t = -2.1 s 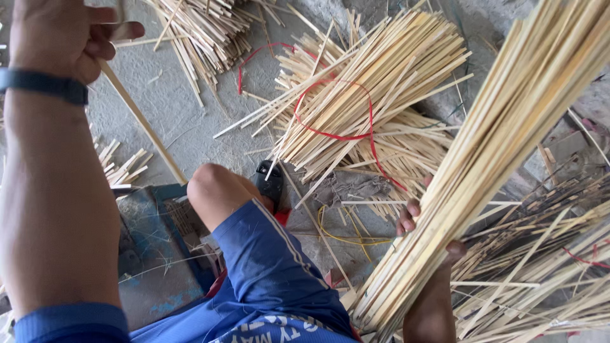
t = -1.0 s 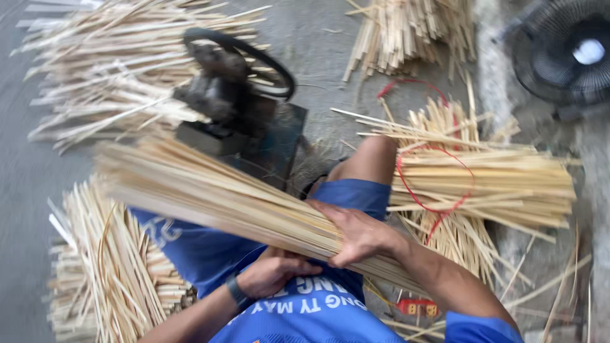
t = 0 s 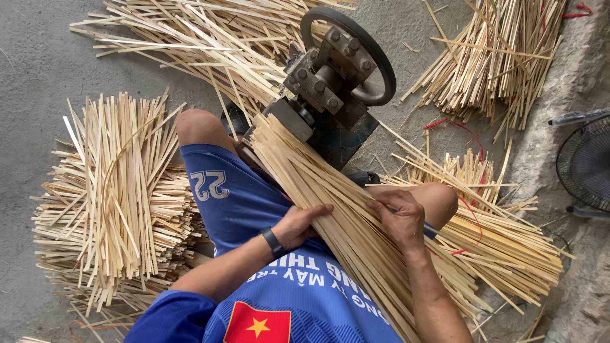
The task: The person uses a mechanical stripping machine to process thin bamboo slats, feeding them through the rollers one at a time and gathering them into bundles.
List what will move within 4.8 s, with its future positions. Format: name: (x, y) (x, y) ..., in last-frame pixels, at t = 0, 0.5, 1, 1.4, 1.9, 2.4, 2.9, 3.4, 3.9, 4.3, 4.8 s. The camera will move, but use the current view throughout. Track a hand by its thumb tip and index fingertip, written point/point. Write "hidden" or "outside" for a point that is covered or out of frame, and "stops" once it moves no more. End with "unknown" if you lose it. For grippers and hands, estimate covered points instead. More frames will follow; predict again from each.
small bunch of stripped bamboo slats: hidden hidden hidden hidden (231, 30) (251, 38) (215, 31) (249, 43) (251, 40) (219, 30) (228, 41)
single bamboo slat: hidden (383, 166) (289, 74) (240, 22) hidden hidden hidden hidden hidden hidden hidden
single bamboo slat: hidden hidden hidden hidden (379, 160) (341, 130) (233, 49) hidden hidden hidden hidden
single bamboo slat: hidden hidden hidden hidden hidden hidden (391, 191) (365, 149) (269, 59) hidden hidden
left hand: (328, 208)/(327, 202) (265, 163)/(261, 175) (273, 49)/(277, 44) (256, 27)/(266, 27) (234, 38)/(244, 36) (262, 40)/(269, 51) (220, 21)/(235, 27) (269, 42)/(275, 51) (263, 39)/(276, 49) (222, 16)/(241, 24) (235, 34)/(249, 39)
right hand: (371, 202)/(374, 196) (411, 193)/(416, 186) (380, 164)/(384, 156) (364, 200)/(365, 196) (411, 191)/(413, 188) (382, 185)/(393, 177) (407, 201)/(406, 199) (393, 179)/(397, 171) (356, 212)/(360, 207) (375, 212)/(374, 209) (388, 217)/(389, 211)

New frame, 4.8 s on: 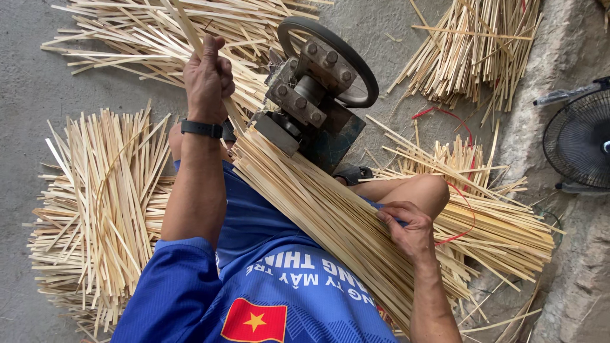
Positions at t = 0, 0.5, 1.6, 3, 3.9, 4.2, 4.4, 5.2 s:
small bunch of stripped bamboo slats: (200, 48) (204, 53) (228, 49) (221, 51) (180, 41) (197, 45) (212, 57) (221, 35)
left hand: (207, 40)/(223, 44) (213, 43)/(227, 48) (245, 46)/(256, 54) (244, 50)/(248, 61) (187, 27)/(211, 38) (212, 35)/(225, 46) (239, 51)/(242, 54) (233, 33)/(247, 34)
right hand: (380, 214)/(381, 208) (376, 212)/(378, 209) (388, 182)/(393, 178) (370, 164)/(373, 159) (397, 197)/(396, 199) (396, 180)/(401, 184) (386, 174)/(388, 175) (363, 205)/(363, 200)

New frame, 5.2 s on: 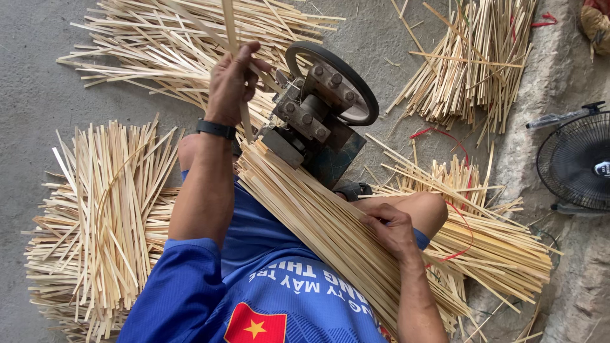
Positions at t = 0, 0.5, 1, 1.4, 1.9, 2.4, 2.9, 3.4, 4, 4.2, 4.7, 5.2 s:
small bunch of stripped bamboo slats: (234, 52) (214, 64) (233, 65) (237, 61) (210, 59) (228, 64) (236, 64) (209, 62) (208, 61) (209, 62) (224, 68) (189, 54)
left hand: (245, 51)/(258, 52) (231, 63)/(239, 67) (260, 68)/(262, 71) (252, 61)/(260, 70) (218, 51)/(232, 61) (254, 65)/(257, 66) (251, 62)/(262, 72) (220, 52)/(235, 58) (220, 57)/(233, 68) (219, 60)/(237, 62) (247, 66)/(251, 69) (208, 40)/(218, 42)
right hand: (361, 218)/(362, 213) (412, 211)/(416, 208) (383, 192)/(385, 188) (368, 217)/(370, 212) (402, 205)/(408, 199) (385, 192)/(391, 183) (354, 218)/(357, 214) (350, 230)/(354, 213) (393, 229)/(391, 226) (410, 212)/(411, 205) (376, 183)/(378, 181) (358, 216)/(360, 214)

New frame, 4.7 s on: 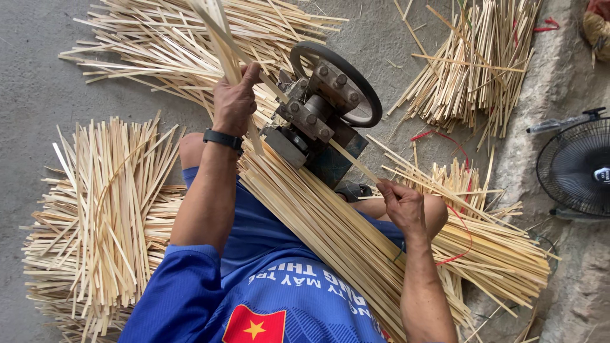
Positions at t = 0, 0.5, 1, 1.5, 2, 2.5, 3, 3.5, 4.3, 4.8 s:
small bunch of stripped bamboo slats: (231, 67) (196, 53) (174, 66) (163, 54) (235, 68) (220, 64) (226, 69) (228, 62) (201, 56) (228, 65)
left hand: (253, 66)/(257, 68) (215, 39)/(224, 41) (184, 45)/(201, 46) (175, 41)/(190, 58) (255, 65)/(259, 71) (233, 62)/(241, 59) (253, 64)/(254, 67) (245, 55)/(255, 62) (209, 51)/(230, 54) (249, 62)/(254, 63)
right hand: (379, 184)/(380, 183) (360, 217)/(362, 215) (380, 215)/(380, 208) (417, 212)/(418, 208) (388, 196)/(390, 195) (412, 219)/(414, 216) (389, 193)/(394, 190) (363, 219)/(364, 215) (437, 228)/(436, 229) (406, 205)/(407, 207)

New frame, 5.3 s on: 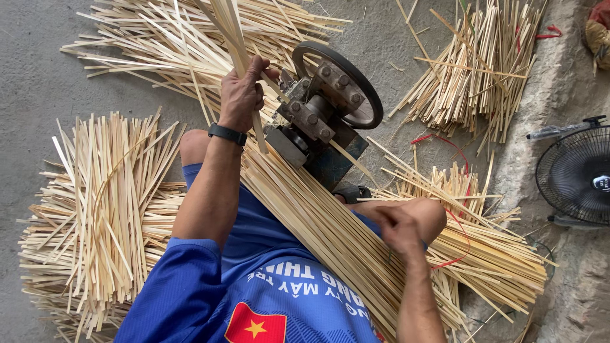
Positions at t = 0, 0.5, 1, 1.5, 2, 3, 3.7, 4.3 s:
small bunch of stripped bamboo slats: (240, 59) (197, 49) (195, 57) (233, 63) (210, 50) (224, 63) (199, 55) (171, 55)
left hand: (256, 58)/(267, 66) (214, 39)/(228, 42) (211, 52)/(225, 56) (253, 60)/(263, 66) (230, 41)/(240, 47) (248, 60)/(251, 67) (220, 45)/(226, 50) (178, 43)/(197, 40)
right hand: (376, 216)/(375, 210) (362, 223)/(362, 220) (428, 222)/(430, 221) (389, 199)/(391, 191) (366, 221)/(368, 217) (390, 201)/(393, 192) (353, 227)/(354, 223) (358, 227)/(359, 223)

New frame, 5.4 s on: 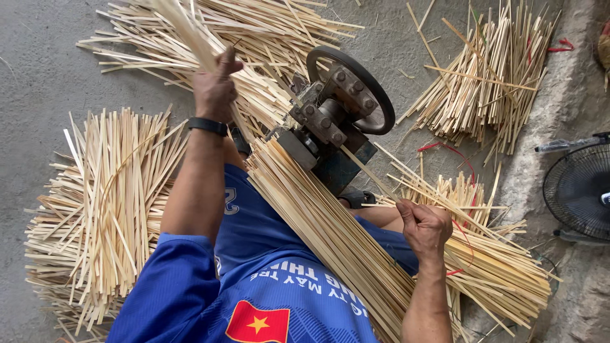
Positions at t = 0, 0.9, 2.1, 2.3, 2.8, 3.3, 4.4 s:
small bunch of stripped bamboo slats: (205, 57) (189, 52) (238, 65) (227, 55) (181, 47) (170, 44) (228, 50)
left hand: (224, 52)/(228, 60) (201, 37)/(220, 39) (264, 62)/(264, 62) (252, 51)/(254, 51) (186, 27)/(206, 28) (182, 27)/(193, 42) (241, 51)/(252, 50)
right hand: (398, 203)/(403, 201) (382, 237)/(385, 232) (384, 215)/(386, 210) (375, 229)/(377, 221) (395, 238)/(395, 232) (413, 211)/(416, 206) (418, 212)/(419, 210)

